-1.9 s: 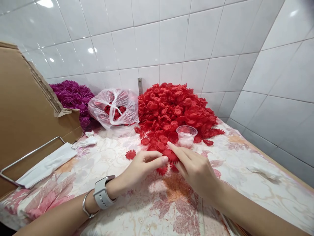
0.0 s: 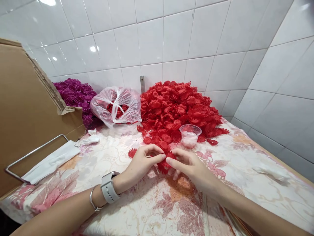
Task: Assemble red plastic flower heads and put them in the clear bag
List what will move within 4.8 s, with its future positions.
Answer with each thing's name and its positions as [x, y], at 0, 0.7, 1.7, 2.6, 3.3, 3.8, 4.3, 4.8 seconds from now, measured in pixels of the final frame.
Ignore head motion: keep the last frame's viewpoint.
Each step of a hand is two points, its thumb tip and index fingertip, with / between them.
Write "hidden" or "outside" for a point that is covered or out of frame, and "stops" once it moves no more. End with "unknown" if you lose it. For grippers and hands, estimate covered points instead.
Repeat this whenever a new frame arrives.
stack of red plastic flower pieces: [166, 161] [166, 158] [171, 154] [171, 154] [168, 157] [169, 155] [173, 152] [172, 154]
left hand: [167, 156]/[165, 157] [170, 155]/[168, 166] [168, 155]/[167, 156] [164, 152]/[163, 152] [167, 155]/[166, 159] [163, 152]/[159, 159] [158, 149]/[157, 142] [166, 159]/[171, 156]
right hand: [166, 158]/[167, 161] [173, 153]/[173, 153] [170, 156]/[168, 156] [169, 153]/[166, 158] [167, 156]/[168, 167] [172, 151]/[172, 163] [169, 151]/[170, 155] [167, 156]/[168, 164]

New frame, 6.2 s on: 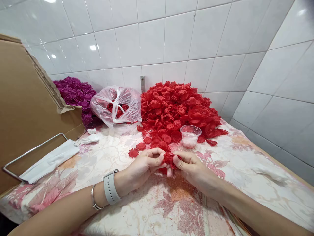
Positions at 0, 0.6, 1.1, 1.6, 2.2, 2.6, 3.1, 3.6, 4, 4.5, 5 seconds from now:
stack of red plastic flower pieces: [169, 159] [183, 164] [179, 149] [173, 153] [170, 159] [170, 155] [173, 159] [173, 158] [177, 150] [173, 152] [173, 161]
left hand: [169, 160]/[166, 160] [169, 169]/[170, 166] [160, 145]/[159, 141] [169, 156]/[171, 154] [170, 161]/[169, 162] [169, 157]/[162, 154] [166, 148]/[164, 153] [168, 155]/[174, 164] [152, 146]/[154, 141] [169, 157]/[171, 157] [172, 167]/[170, 164]
right hand: [171, 157]/[166, 168] [183, 159]/[187, 177] [177, 143]/[180, 155] [169, 154]/[176, 171] [168, 159]/[171, 173] [172, 155]/[172, 170] [170, 158]/[182, 173] [175, 150]/[180, 163] [176, 145]/[175, 153] [169, 153]/[171, 163] [166, 161]/[171, 173]

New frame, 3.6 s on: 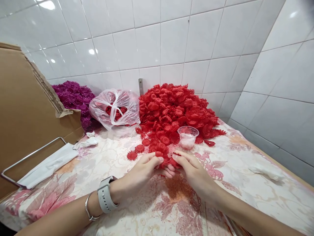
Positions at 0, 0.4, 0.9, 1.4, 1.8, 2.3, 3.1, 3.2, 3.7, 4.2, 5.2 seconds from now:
stack of red plastic flower pieces: [171, 160] [175, 152] [170, 154] [170, 163] [169, 161] [168, 160] [169, 155] [169, 155] [169, 159] [179, 149] [177, 152]
left hand: [166, 157]/[172, 166] [150, 148]/[152, 143] [167, 159]/[169, 159] [170, 169]/[168, 166] [168, 162]/[171, 166] [163, 160]/[166, 164] [162, 152]/[163, 151] [165, 156]/[165, 157] [169, 161]/[168, 163] [156, 149]/[155, 148] [157, 146]/[159, 146]
right hand: [173, 151]/[178, 164] [173, 147]/[173, 154] [167, 155]/[169, 165] [164, 163]/[169, 175] [165, 159]/[170, 172] [170, 159]/[177, 170] [168, 153]/[170, 158] [168, 153]/[171, 160] [166, 157]/[176, 166] [176, 147]/[178, 153] [172, 150]/[171, 152]

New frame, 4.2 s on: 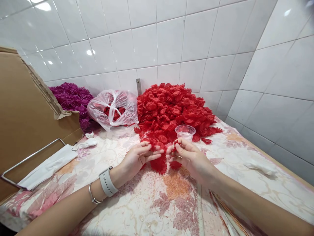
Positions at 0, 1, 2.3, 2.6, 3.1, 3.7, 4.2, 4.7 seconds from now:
stack of dark red plastic flower pieces: hidden hidden hidden hidden hidden hidden [134, 124] [140, 133]
left hand: [154, 148]/[152, 147] [154, 145]/[156, 145] [148, 114]/[143, 116] [138, 109]/[134, 112] [115, 120]/[113, 120] [132, 126]/[131, 122] [138, 124]/[138, 124] [135, 128]/[138, 127]
right hand: [172, 146]/[175, 151] [169, 148]/[168, 151] [172, 156]/[163, 154] [171, 158]/[162, 157] [169, 159]/[162, 159] [168, 161]/[161, 164] stops

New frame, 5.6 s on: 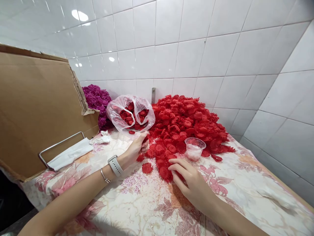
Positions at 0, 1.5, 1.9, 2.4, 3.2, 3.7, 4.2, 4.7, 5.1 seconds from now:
stack of dark red plastic flower pieces: [145, 140] [153, 141] [148, 142] [145, 141] [147, 143] [148, 143] [152, 149] [159, 149] [167, 156]
left hand: [149, 132]/[144, 143] [157, 141]/[158, 137] [154, 135]/[153, 144] [145, 133]/[149, 138] [150, 138]/[153, 142] [153, 135]/[154, 143] [153, 139]/[157, 148] [158, 141]/[167, 143] [167, 145]/[177, 147]
right hand: [175, 172]/[168, 173] [175, 172]/[168, 173] [176, 172]/[168, 174] [175, 173]/[168, 174] [175, 173]/[168, 174] [180, 159]/[172, 159] [186, 143]/[188, 144] [189, 138]/[188, 139] [176, 151]/[165, 153]

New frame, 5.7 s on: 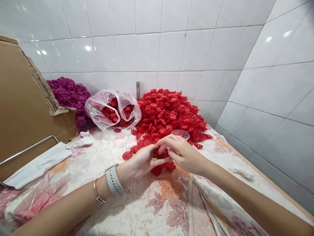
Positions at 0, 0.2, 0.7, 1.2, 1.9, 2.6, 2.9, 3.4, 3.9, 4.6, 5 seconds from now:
stack of dark red plastic flower pieces: [161, 153] [161, 153] [162, 154] [161, 153] [161, 154] [166, 153] [166, 154] [168, 154] [168, 154] [169, 156] [170, 157]
left hand: [160, 147]/[165, 145] [160, 148]/[166, 147] [160, 149]/[165, 148] [158, 148]/[164, 148] [159, 148]/[165, 148] [163, 149]/[165, 153] [167, 153]/[167, 160] [162, 152]/[164, 152] [164, 157]/[167, 154] [166, 161]/[168, 156] [168, 163]/[167, 159]
right hand: [171, 149]/[157, 149] [172, 150]/[158, 149] [173, 154]/[160, 151] [173, 154]/[162, 151] [174, 154]/[162, 149] [169, 153]/[164, 146] [166, 155]/[164, 153] [166, 153]/[163, 154] [163, 156]/[164, 157] [163, 155]/[166, 161] [168, 159]/[172, 163]

